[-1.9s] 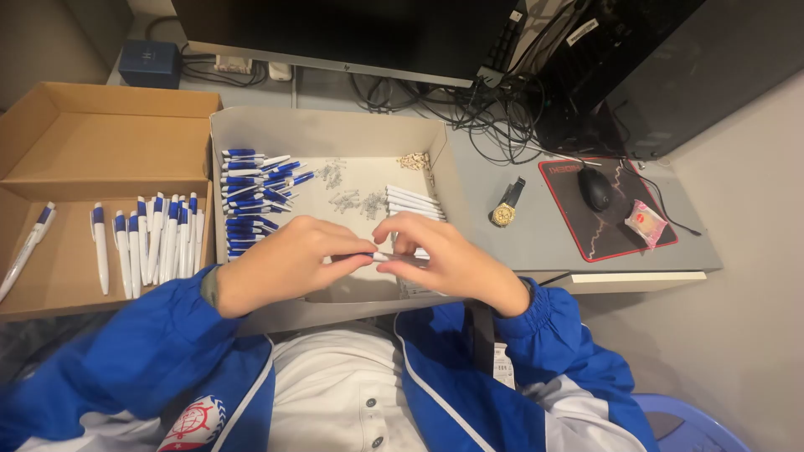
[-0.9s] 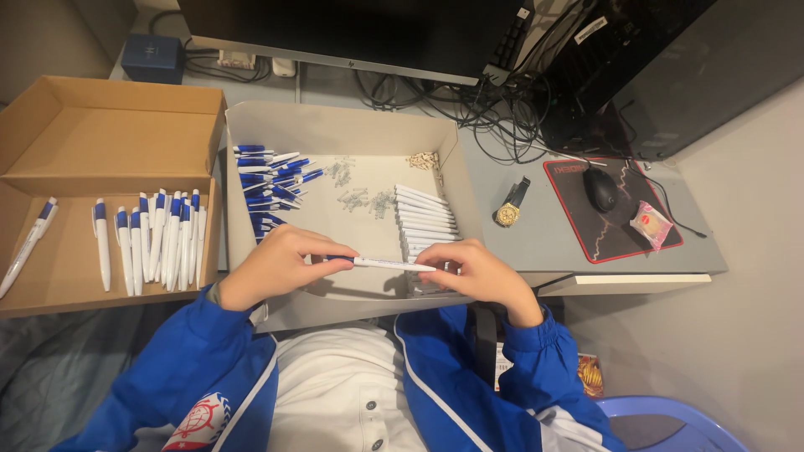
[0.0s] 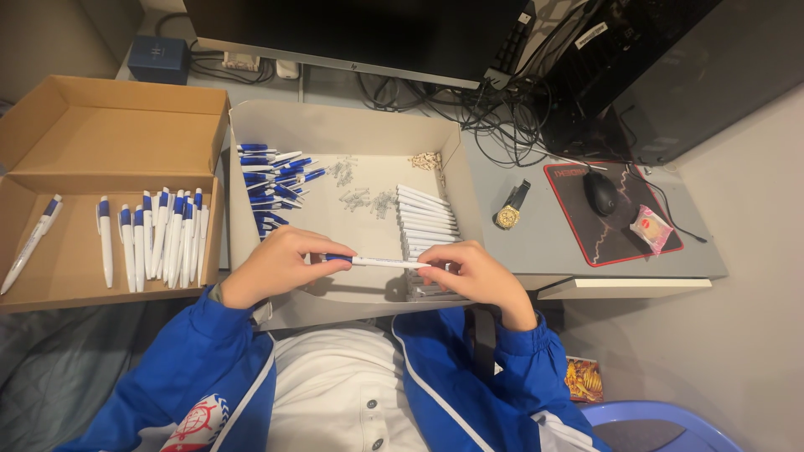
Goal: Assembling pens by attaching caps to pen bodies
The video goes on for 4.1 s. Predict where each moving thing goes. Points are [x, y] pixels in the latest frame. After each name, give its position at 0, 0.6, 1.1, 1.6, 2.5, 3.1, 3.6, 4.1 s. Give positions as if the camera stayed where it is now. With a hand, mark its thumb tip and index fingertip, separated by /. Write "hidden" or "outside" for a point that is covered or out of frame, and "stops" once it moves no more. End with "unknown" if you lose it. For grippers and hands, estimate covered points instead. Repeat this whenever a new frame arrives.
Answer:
left hand: [345, 262]/[355, 254] [333, 266]/[356, 258] [334, 275]/[349, 266] [334, 271]/[349, 261] [333, 270]/[349, 261] [335, 272]/[349, 261] [336, 276]/[350, 261] [336, 266]/[350, 261]

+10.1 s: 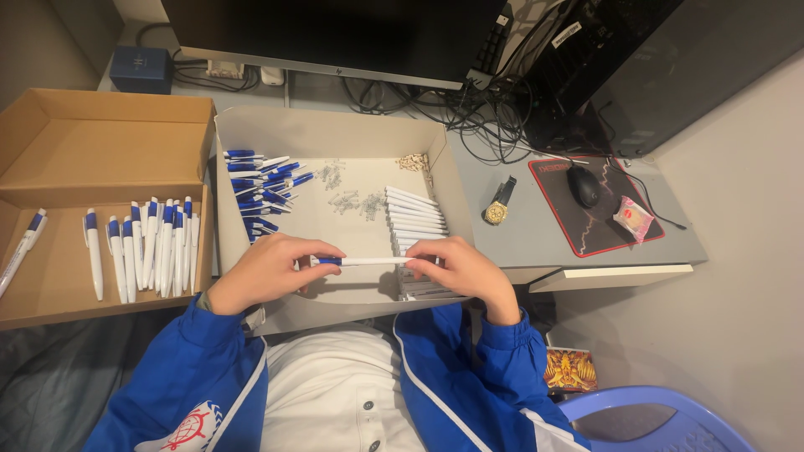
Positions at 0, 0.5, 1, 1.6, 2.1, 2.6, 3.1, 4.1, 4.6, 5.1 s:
right hand: [409, 262]/[404, 265] [409, 259]/[407, 269] [410, 257]/[412, 275] [407, 264]/[408, 271] [408, 262]/[412, 276] [407, 259]/[415, 281] [410, 264]/[404, 260] [406, 261]/[413, 280] stops

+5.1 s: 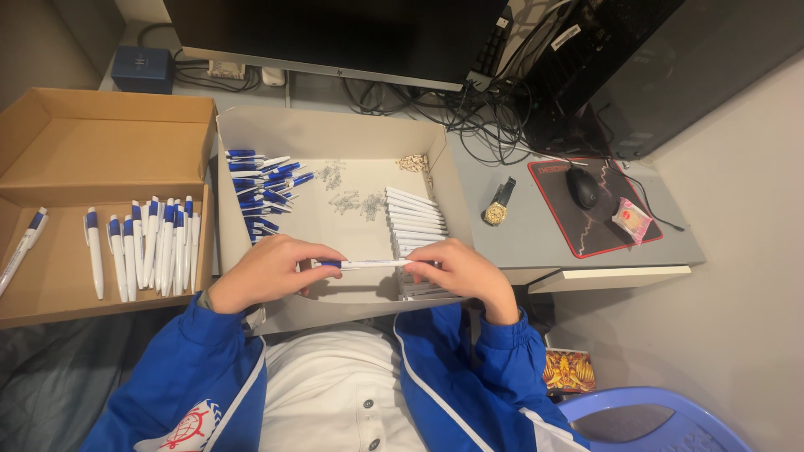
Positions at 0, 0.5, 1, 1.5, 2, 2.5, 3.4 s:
white pen with blue cap: [358, 264] [358, 267] [358, 264] [358, 267] [359, 265] [298, 228] [178, 234]
left hand: [332, 270]/[341, 265] [334, 275]/[342, 265] [331, 270]/[342, 267] [334, 274]/[341, 266] [334, 275]/[340, 263] [282, 227]/[288, 212] [192, 201]/[182, 188]

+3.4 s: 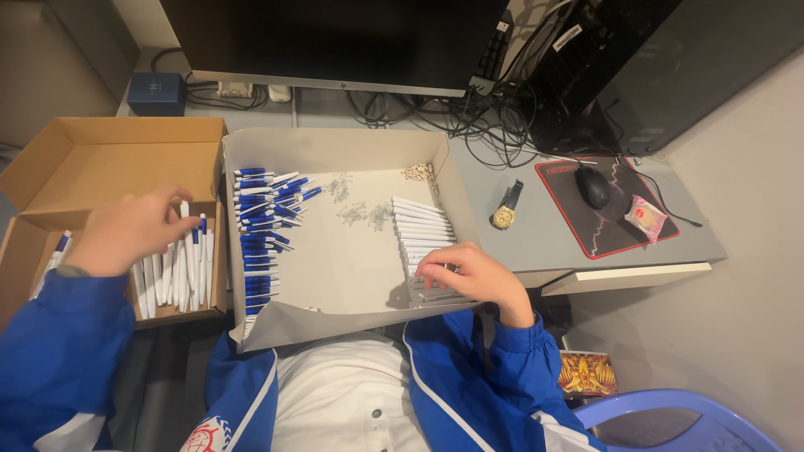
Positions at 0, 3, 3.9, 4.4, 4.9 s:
left hand: [199, 215]/[190, 203] [81, 90]/[101, 94] [293, 294]/[294, 287] [286, 309]/[287, 306] [288, 302]/[288, 305]

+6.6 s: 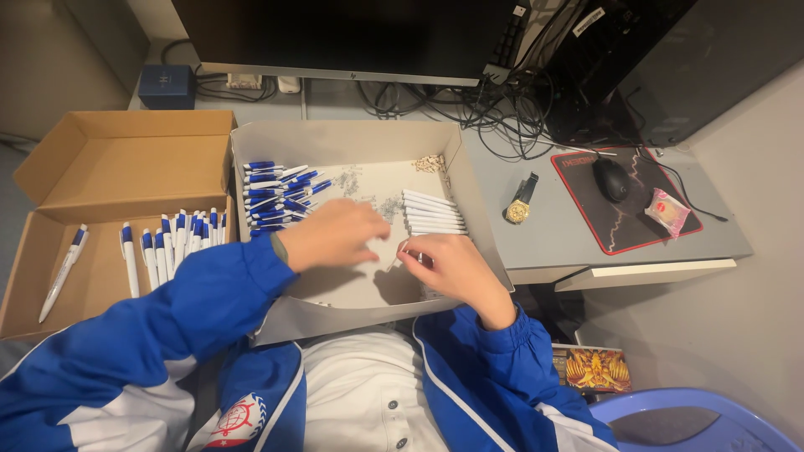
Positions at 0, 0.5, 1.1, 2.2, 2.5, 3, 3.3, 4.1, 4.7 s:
left hand: [374, 254]/[379, 241] [343, 224]/[349, 211] [351, 208]/[352, 205] [353, 212]/[354, 207] [351, 212]/[353, 210] [347, 211]/[351, 209] [344, 211]/[349, 210] [347, 210]/[349, 206] [340, 210]/[346, 206]
right hand: [404, 254]/[405, 258] [402, 269]/[402, 275] stops

